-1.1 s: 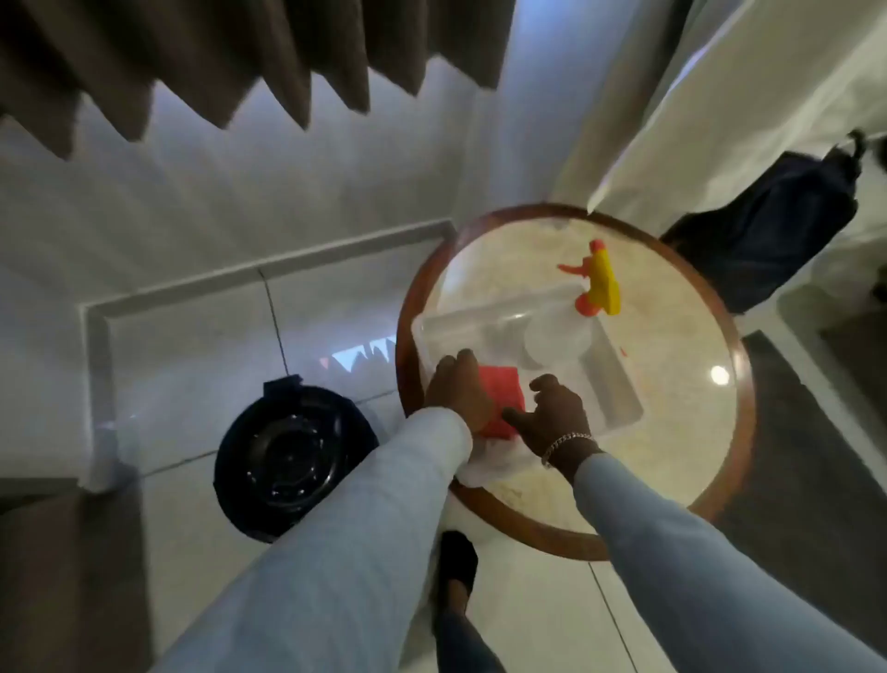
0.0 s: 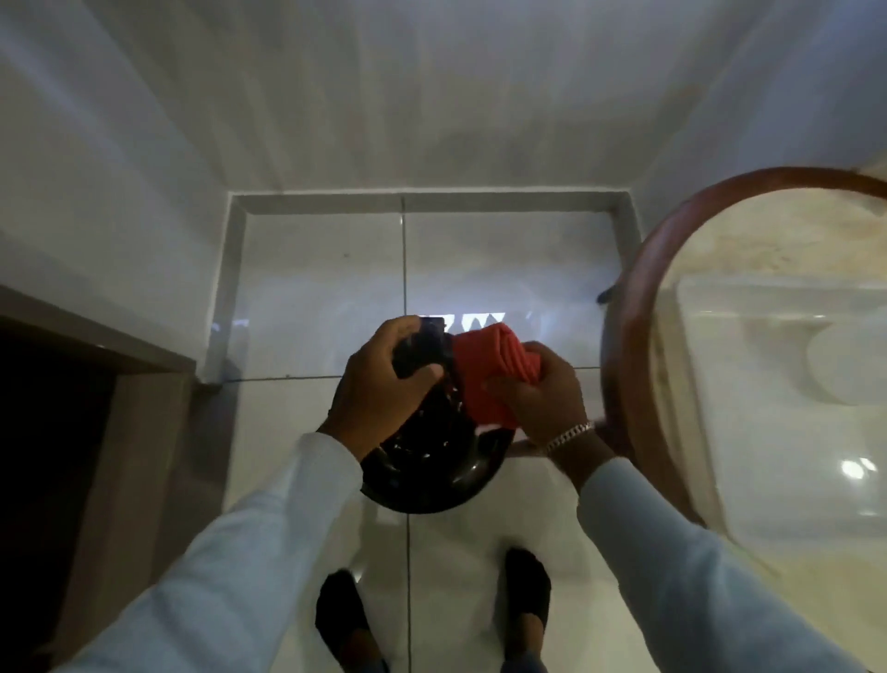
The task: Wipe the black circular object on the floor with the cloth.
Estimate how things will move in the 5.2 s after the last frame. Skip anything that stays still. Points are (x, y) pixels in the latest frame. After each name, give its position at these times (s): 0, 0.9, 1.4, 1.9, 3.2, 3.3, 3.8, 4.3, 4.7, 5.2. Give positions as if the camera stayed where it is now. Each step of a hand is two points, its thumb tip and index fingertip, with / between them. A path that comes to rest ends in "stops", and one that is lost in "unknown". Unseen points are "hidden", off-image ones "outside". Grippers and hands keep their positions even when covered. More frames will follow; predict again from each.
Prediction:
red cloth: (492, 372) (442, 416) (447, 426) (437, 457) (378, 391) (379, 389) (372, 367) (353, 422) (395, 354) (379, 363)
left hand: (445, 367)/(428, 319) (406, 472)/(392, 361) (405, 473)/(393, 363) (407, 453)/(392, 363) (425, 403)/(393, 357) (421, 404)/(399, 359) (405, 370)/(393, 348) (376, 424)/(354, 388) (419, 357)/(406, 322) (406, 363)/(392, 328)
right hand: (483, 377)/(499, 368) (409, 445)/(429, 392) (416, 446)/(445, 400) (394, 447)/(464, 447) (444, 392)/(441, 360) stops

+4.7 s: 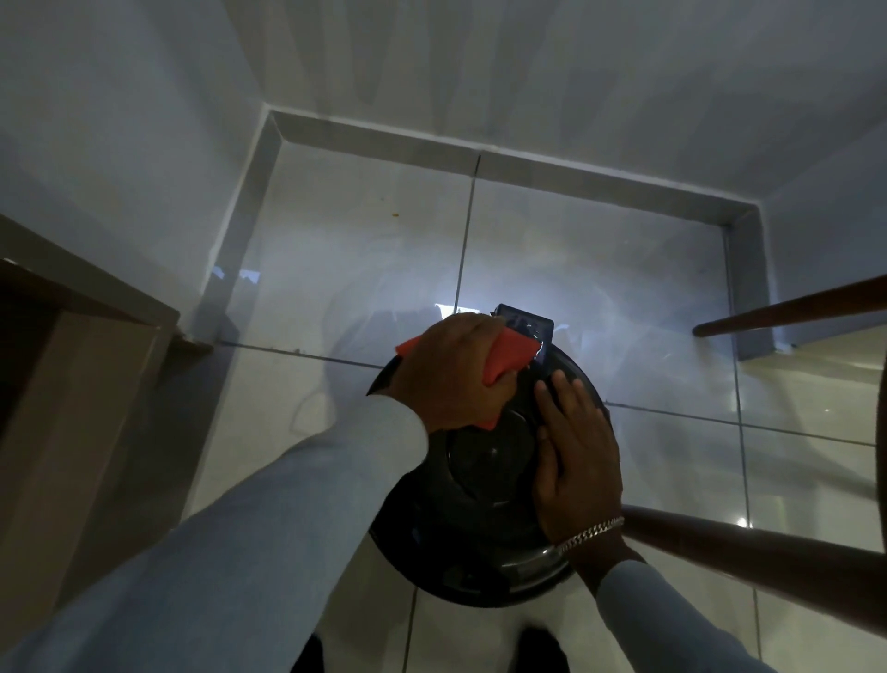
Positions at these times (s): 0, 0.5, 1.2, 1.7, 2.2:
red cloth: (474, 364) (449, 372) (474, 501) (464, 494) (594, 593)
left hand: (514, 375)/(498, 319) (492, 381)/(476, 324) (512, 517)/(502, 446) (419, 464)/(434, 403) (594, 531)/(585, 501)
right hand: (539, 432)/(543, 383) (536, 433)/(539, 379) (537, 428)/(536, 383) (400, 542)/(438, 463) (583, 600)/(581, 548)

